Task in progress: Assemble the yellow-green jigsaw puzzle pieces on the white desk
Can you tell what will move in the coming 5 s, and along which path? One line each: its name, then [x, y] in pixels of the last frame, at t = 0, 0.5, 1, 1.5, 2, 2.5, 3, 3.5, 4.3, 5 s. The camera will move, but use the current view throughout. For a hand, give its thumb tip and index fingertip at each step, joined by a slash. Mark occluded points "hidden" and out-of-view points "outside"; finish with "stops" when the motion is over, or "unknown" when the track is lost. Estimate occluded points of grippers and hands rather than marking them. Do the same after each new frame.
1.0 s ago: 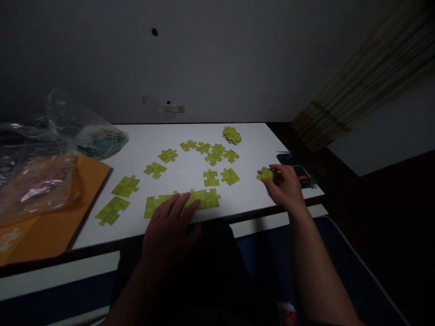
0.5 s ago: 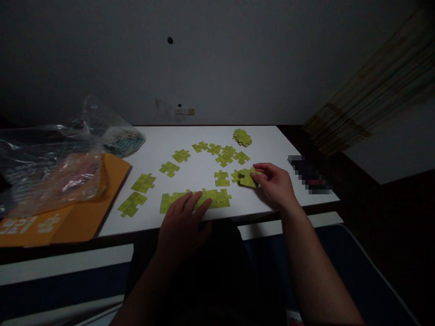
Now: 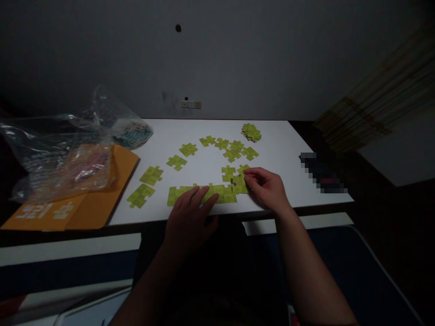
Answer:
yellow-green puzzle piece: [240, 185] [244, 191] [243, 192] [243, 192] [244, 192] [261, 186] [265, 183] [273, 180] [268, 161] [272, 170]
yellow-green puzzle piece: [244, 170] [244, 170] [244, 170] [244, 170] [244, 170] [244, 170] [244, 170] [244, 170] [244, 170] [247, 180]
right hand: [244, 177]/[242, 174] [247, 184]/[242, 181] [244, 185]/[238, 185] [244, 186]/[238, 186] [241, 197]/[236, 188] [261, 187]/[257, 176] [270, 178]/[272, 174] [277, 173]/[277, 164] [267, 163]/[261, 158] [253, 188]/[244, 174]

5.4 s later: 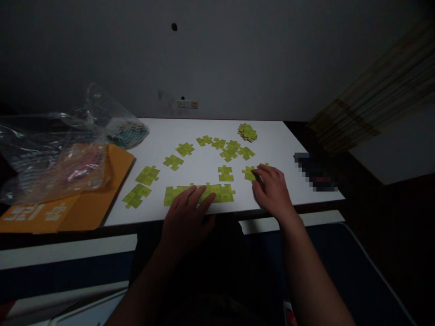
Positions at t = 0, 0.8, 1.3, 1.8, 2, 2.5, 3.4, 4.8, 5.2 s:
yellow-green puzzle piece: [226, 173] [230, 173] [241, 188] [238, 192] stops
right hand: [254, 182]/[250, 172] [238, 175]/[229, 163] [244, 189]/[237, 181] [242, 194]/[236, 185] [243, 194]/[236, 185] [242, 192]/[236, 185] [255, 204]/[251, 191] [187, 168]/[174, 160] [180, 173]/[165, 164]

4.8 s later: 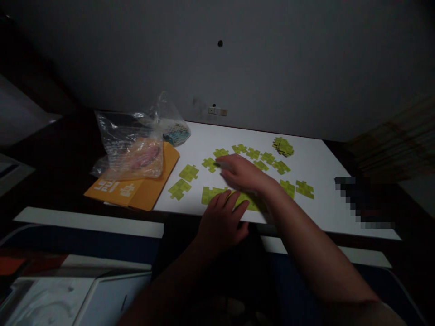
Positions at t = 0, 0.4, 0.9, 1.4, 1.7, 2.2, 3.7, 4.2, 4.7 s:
yellow-green puzzle piece: [211, 165] [212, 167] [251, 175] [269, 187] [266, 187] [267, 190] [271, 190] [267, 190] [276, 187]
left hand: [245, 222]/[247, 203] [246, 223]/[247, 203] [243, 220]/[247, 202] [235, 217]/[242, 205] [235, 217]/[243, 204] [235, 218]/[243, 204] [235, 218]/[243, 204] [270, 238]/[276, 213] [271, 239]/[278, 215]
right hand: [224, 171]/[214, 162] [215, 175]/[204, 164] [253, 174]/[248, 167] [273, 184]/[266, 177] [270, 186]/[263, 178] [270, 186]/[263, 180] [275, 187]/[274, 182] [271, 191]/[266, 181] [277, 186]/[279, 180]

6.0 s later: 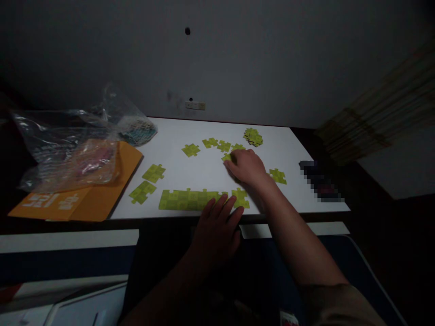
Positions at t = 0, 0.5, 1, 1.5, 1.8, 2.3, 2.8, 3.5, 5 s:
yellow-green puzzle piece: [228, 159] [230, 163] [262, 187] stops
left hand: [236, 230]/[243, 210] [236, 230]/[242, 210] [233, 228]/[241, 210] [230, 226]/[239, 209] [230, 225]/[239, 209] [229, 224]/[239, 209] [230, 224]/[239, 208] [229, 221]/[238, 205] [226, 211]/[230, 197]
right hand: [228, 161]/[231, 159] [229, 161]/[226, 155] [267, 182]/[265, 179] [243, 212]/[238, 202] [239, 212]/[235, 196] [241, 212]/[232, 200] [239, 212]/[228, 197] [238, 209]/[228, 195] [256, 162]/[256, 154]

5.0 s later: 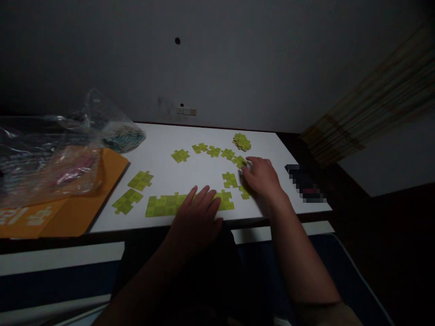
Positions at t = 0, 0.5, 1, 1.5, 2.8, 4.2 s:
yellow-green puzzle piece: [245, 192] [245, 192] hidden hidden [254, 199] [254, 181]
yellow-green puzzle piece: [240, 162] [243, 162] [248, 190] [252, 182] [253, 179] hidden
left hand: [216, 217]/[220, 203] [210, 210]/[213, 197] stops
right hand: [244, 167]/[244, 159] [239, 166]/[239, 160] [250, 193]/[251, 180] [253, 186]/[254, 174] [256, 194]/[258, 188] [260, 179]/[263, 176]

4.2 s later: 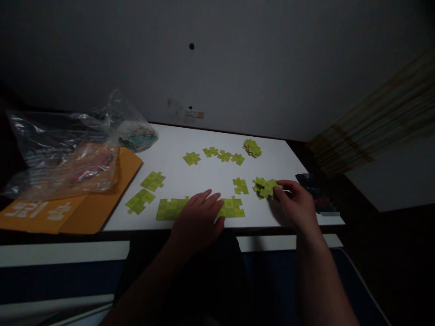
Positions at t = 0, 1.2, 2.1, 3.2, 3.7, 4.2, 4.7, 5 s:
yellow-green puzzle piece: [266, 188] hidden [260, 170] stops
yellow-green puzzle piece: [224, 156] [224, 161] [253, 204] [249, 205] [261, 200] [195, 182] [196, 187] [196, 187]
yellow-green puzzle piece: [192, 158] [192, 158] [192, 158] [192, 158] [192, 158] [192, 158] [191, 160] [200, 165]
right hand: [272, 187]/[274, 184] [225, 169]/[222, 154] [256, 202]/[254, 195] [252, 202]/[249, 195] [265, 204]/[268, 198] [196, 181]/[197, 179] [196, 166]/[182, 156] [203, 171]/[192, 158]

